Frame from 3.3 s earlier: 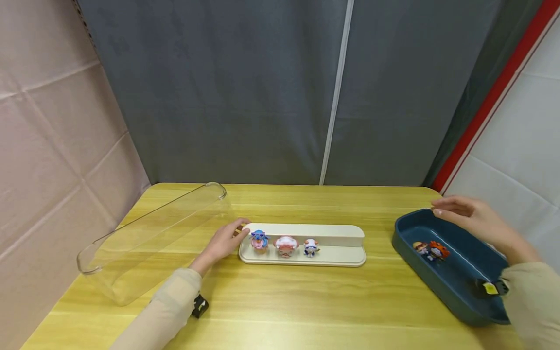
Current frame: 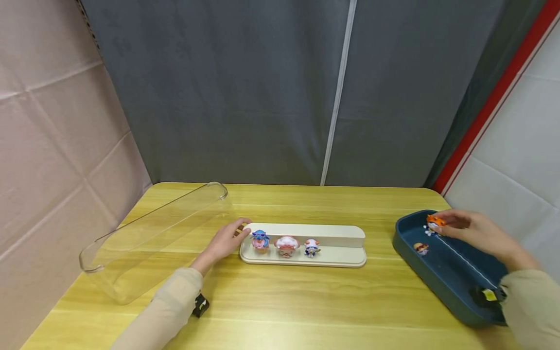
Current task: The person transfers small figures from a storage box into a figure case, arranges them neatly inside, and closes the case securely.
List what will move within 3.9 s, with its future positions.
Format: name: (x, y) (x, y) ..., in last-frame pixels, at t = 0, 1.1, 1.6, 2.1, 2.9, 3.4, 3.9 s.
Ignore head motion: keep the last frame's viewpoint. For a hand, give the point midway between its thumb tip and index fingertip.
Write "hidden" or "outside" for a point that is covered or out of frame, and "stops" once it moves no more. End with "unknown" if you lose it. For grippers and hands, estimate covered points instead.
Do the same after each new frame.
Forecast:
small figure with orange hat: (434, 226) (383, 223) (363, 231) (348, 239) (334, 250) stops
right hand: (440, 224) (386, 221) (364, 230) (348, 240) (334, 250) stops

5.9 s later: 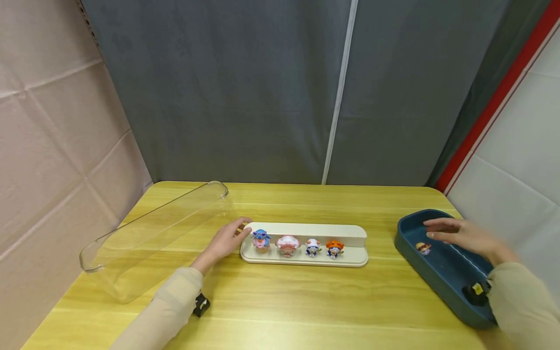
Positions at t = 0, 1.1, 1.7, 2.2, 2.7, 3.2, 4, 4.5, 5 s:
small figure with tan and brown hat: (423, 248) (423, 248) (425, 245) (427, 230) (419, 221) (397, 221) (361, 238) (356, 248) (355, 249)
right hand: (432, 230) (424, 249) (425, 243) (430, 228) (420, 218) (398, 219) (361, 237) (355, 247) (354, 250)

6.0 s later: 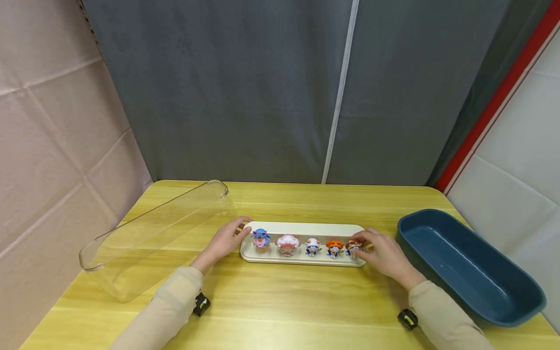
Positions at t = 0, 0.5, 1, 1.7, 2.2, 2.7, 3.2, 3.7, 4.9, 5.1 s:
left hand: (250, 226) (250, 227) (250, 227) (248, 224) (235, 219) (213, 212) (185, 218) (174, 226) stops
right hand: (352, 249) (361, 239) (368, 243) (365, 255) stops

